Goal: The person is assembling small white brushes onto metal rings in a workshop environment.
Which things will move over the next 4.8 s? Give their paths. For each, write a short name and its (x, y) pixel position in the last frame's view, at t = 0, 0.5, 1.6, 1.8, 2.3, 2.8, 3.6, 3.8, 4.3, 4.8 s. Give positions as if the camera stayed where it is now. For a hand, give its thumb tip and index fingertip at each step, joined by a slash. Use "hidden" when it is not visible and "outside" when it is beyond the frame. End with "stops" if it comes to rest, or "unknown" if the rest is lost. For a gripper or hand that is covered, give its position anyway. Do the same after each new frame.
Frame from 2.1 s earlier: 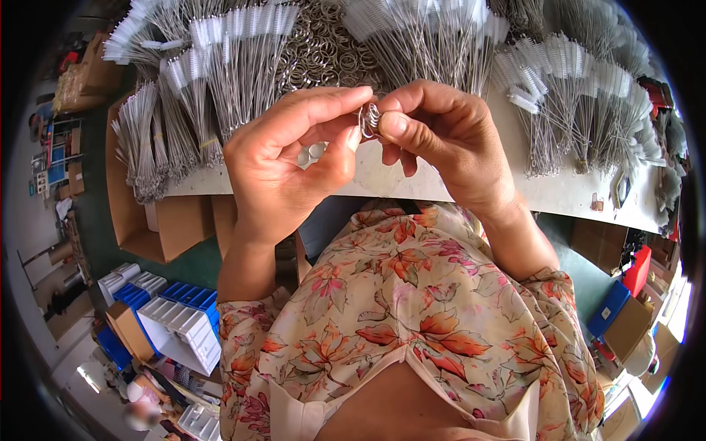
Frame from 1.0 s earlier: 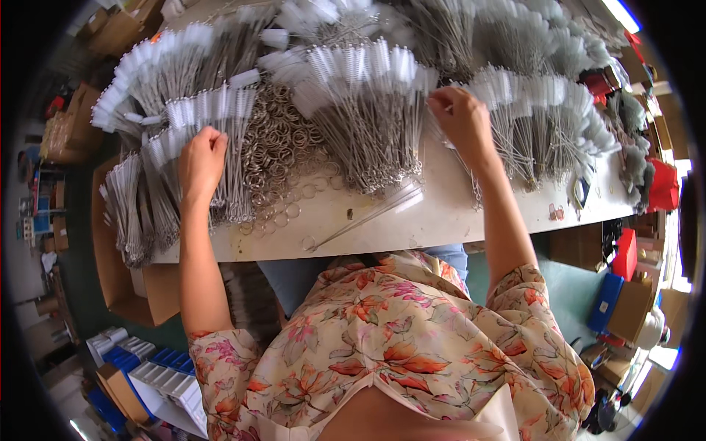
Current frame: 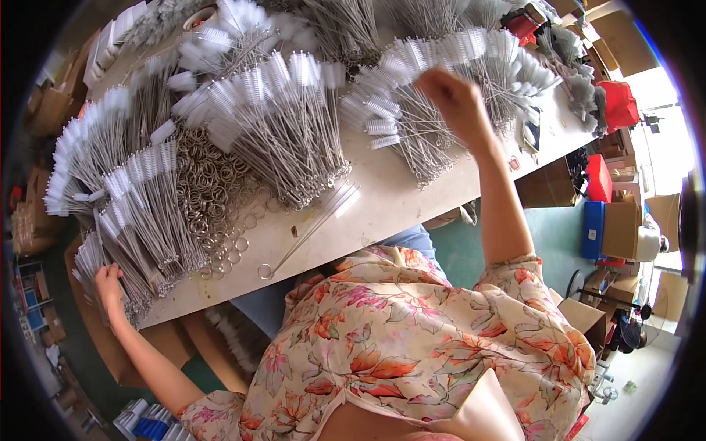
metal split ring: (265, 271) (265, 271) (265, 271) (265, 271) (265, 271) (265, 271) (265, 271) (265, 271) (265, 271) (235, 256)
bunch of small white wire brushes: hidden hidden hidden hidden hidden (308, 247) (320, 273) (350, 274) (435, 195) (341, 216)
left hand: (113, 261)/(117, 270) (108, 269)/(111, 272) (105, 289)/(107, 280) (103, 277)/(108, 265) (246, 168)/(247, 139) (319, 209)/(307, 187) (328, 276)/(303, 265) (359, 288)/(345, 281) (258, 285)/(252, 288) (246, 266)/(245, 265)
right hand: (421, 83)/(419, 82) (403, 116)/(402, 115) (512, 76)/(513, 74) (531, 46)/(536, 50) (387, 21)/(359, 23) (305, 139)/(280, 152) (311, 260)/(319, 274) (343, 276)/(353, 287) (368, 219)/(371, 219) (282, 266)/(279, 263)

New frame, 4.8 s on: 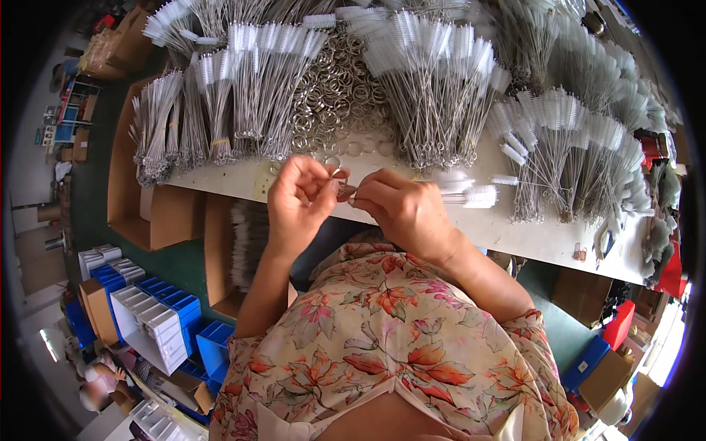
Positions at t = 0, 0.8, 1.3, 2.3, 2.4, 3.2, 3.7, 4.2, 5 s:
metal split ring: (332, 166) (390, 143) (387, 121) (368, 107) (359, 100) hidden hidden hidden hidden
bunch of small white wire brushes: (436, 183) (394, 148) (390, 145) (372, 157) (365, 155) (237, 214) (264, 212) hidden hidden
bunch of small white wire brushes: (450, 196) (398, 154) (396, 148) (374, 162) (368, 160) (241, 211) (266, 211) hidden hidden
left hand: (335, 182)/(336, 181) (368, 150)/(378, 109) (361, 116)/(384, 85) (351, 90)/(367, 95) (322, 84)/(351, 86) (261, 231)/(260, 228) (285, 218)/(283, 216) (134, 114)/(137, 104) (244, 5)/(239, 8)
right hand: (367, 205)/(367, 201) (413, 140)/(396, 143) (411, 143)/(405, 133) (397, 132)/(386, 130) (370, 136)/(367, 130) (330, 225)/(327, 220) (333, 217)/(334, 213) (339, 199)/(338, 192) outside

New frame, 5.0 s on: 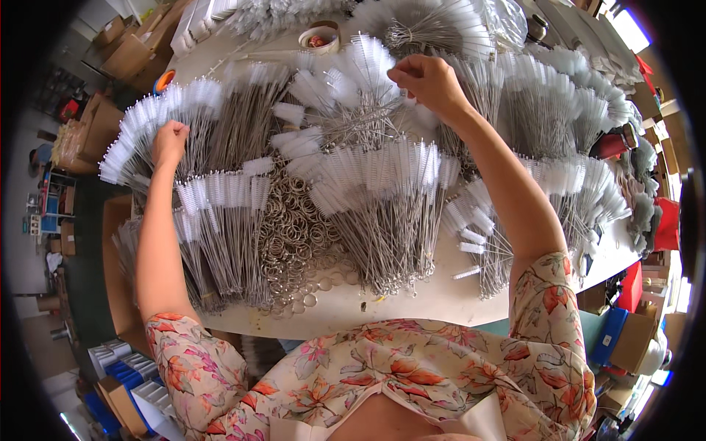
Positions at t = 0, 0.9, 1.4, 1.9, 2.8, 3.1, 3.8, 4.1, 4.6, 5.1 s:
bunch of white wire brushes: hidden (219, 82) (178, 201) (180, 233) (236, 228) (366, 201) (315, 292) (351, 335) (464, 293) (370, 320)
left hand: (186, 126)/(182, 129) (214, 106)/(213, 110) (181, 208)/(190, 205) (182, 258)/(197, 245) (281, 258)/(291, 235) (363, 239)/(375, 227) (329, 366)/(260, 272) (342, 356)/(334, 346) (332, 273)/(328, 270) (301, 299)/(312, 295)
right hand: (392, 73)/(396, 75) (488, 65)/(486, 64) (480, 106)/(486, 104) (563, 85)/(556, 85) (584, 72)/(561, 75) (365, 281)/(349, 236) (321, 315)/(315, 313) (348, 343)/(352, 349) (405, 302)/(407, 297) (327, 334)/(322, 330)

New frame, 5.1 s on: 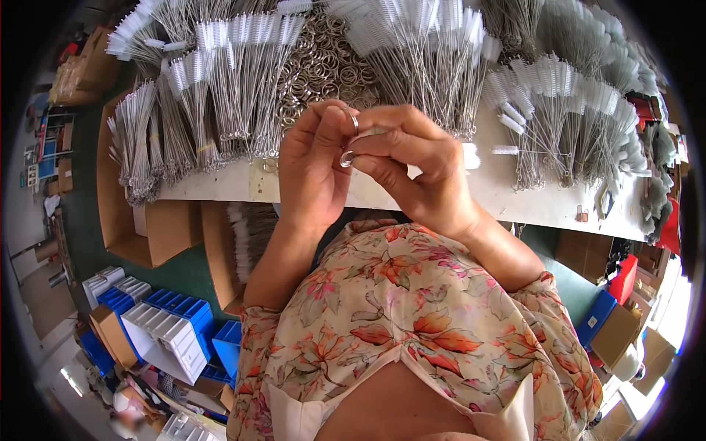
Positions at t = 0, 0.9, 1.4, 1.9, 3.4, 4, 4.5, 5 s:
bunch of white wire brushes: (417, 162) (350, 130) (342, 152) (425, 174) (416, 181) stops
metal split ring: (353, 123) (344, 129) (333, 136) (347, 194) stops
bunch of small white wire brushes: hidden hidden hidden hidden hidden (111, 112) (153, 97) (168, 88)
left hand: (333, 112)/(348, 110) (327, 139)/(330, 106) (313, 139)/(328, 110) (232, 86)/(230, 84) (154, 126)/(155, 131) (116, 115)/(116, 106) (153, 108)/(162, 102) (171, 100)/(186, 89)
right hand: (363, 162)/(359, 150) (356, 138)/(343, 136) (349, 153)/(342, 149) (370, 198)/(360, 189) (524, 155)/(529, 142) (621, 112)/(614, 109) (610, 137)/(612, 144) unknown

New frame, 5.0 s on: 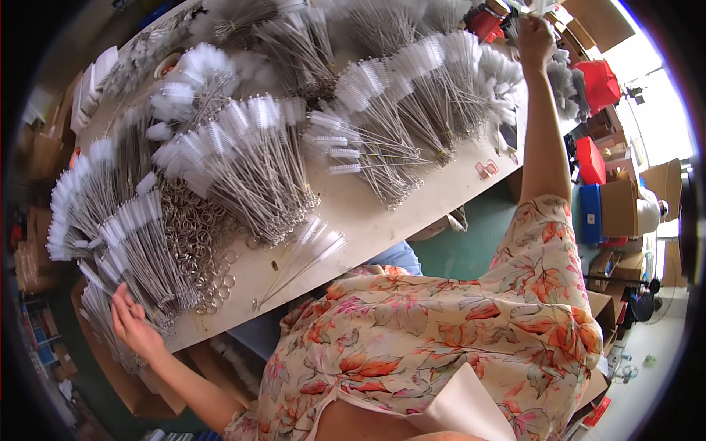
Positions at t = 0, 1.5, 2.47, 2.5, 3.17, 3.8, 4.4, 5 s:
bunch of white wire brushes: (298, 262) hidden (220, 301) (221, 298) (189, 288) (183, 308) (193, 307) (193, 403)
metal split ring: (256, 304) hidden (223, 292) (224, 291) (192, 273) (172, 280) (181, 281) (188, 379)
bunch of small white wire brushes: (108, 289) (249, 290) (240, 299) (241, 296) (196, 292) (188, 307) (197, 306) (194, 401)
left hand: (115, 297)/(119, 284) (255, 308)/(237, 296) (209, 305)/(209, 291) (210, 303)/(210, 289) (174, 295)/(158, 269) (149, 288)/(156, 266) (164, 290)/(172, 281) (172, 388)/(181, 382)
right hand: (520, 15)/(522, 19) (257, 290)/(263, 299) (243, 297)/(245, 296) (244, 295)/(247, 295) (195, 286)/(198, 279) (196, 283)/(194, 275) (199, 291)/(196, 284) (229, 288)/(223, 282)

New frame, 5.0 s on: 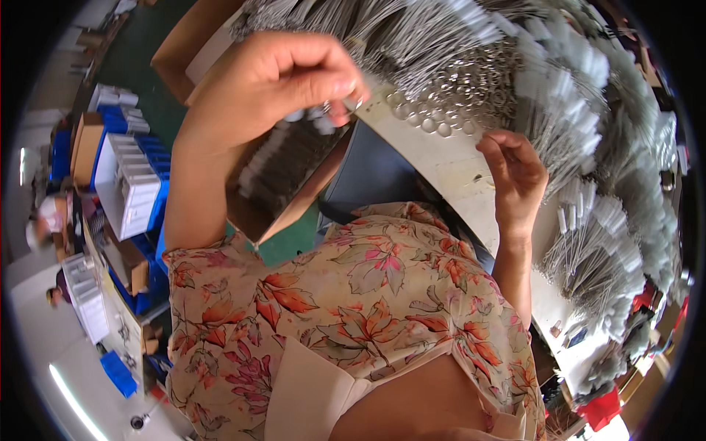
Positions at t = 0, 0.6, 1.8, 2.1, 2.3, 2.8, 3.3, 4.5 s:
bunch of white wire brushes: (322, 117) (300, 114) hidden hidden hidden hidden hidden hidden
bunch of small white wire brushes: (322, 117) (300, 114) hidden hidden hidden hidden hidden hidden
few small white wire brushes: hidden hidden hidden (571, 78) (635, 97) (638, 162) (632, 151) (656, 208)
left hand: (344, 78)/(353, 92) (329, 131)/(325, 126) outside outside outside outside outside outside/(438, 12)
right hand: (484, 147)/(485, 138) (447, 163)/(448, 157) (610, 115)/(607, 117) (584, 86)/(581, 89) (638, 91)/(635, 95) (632, 165)/(635, 168) (623, 157)/(625, 160) (649, 209)/(649, 214)

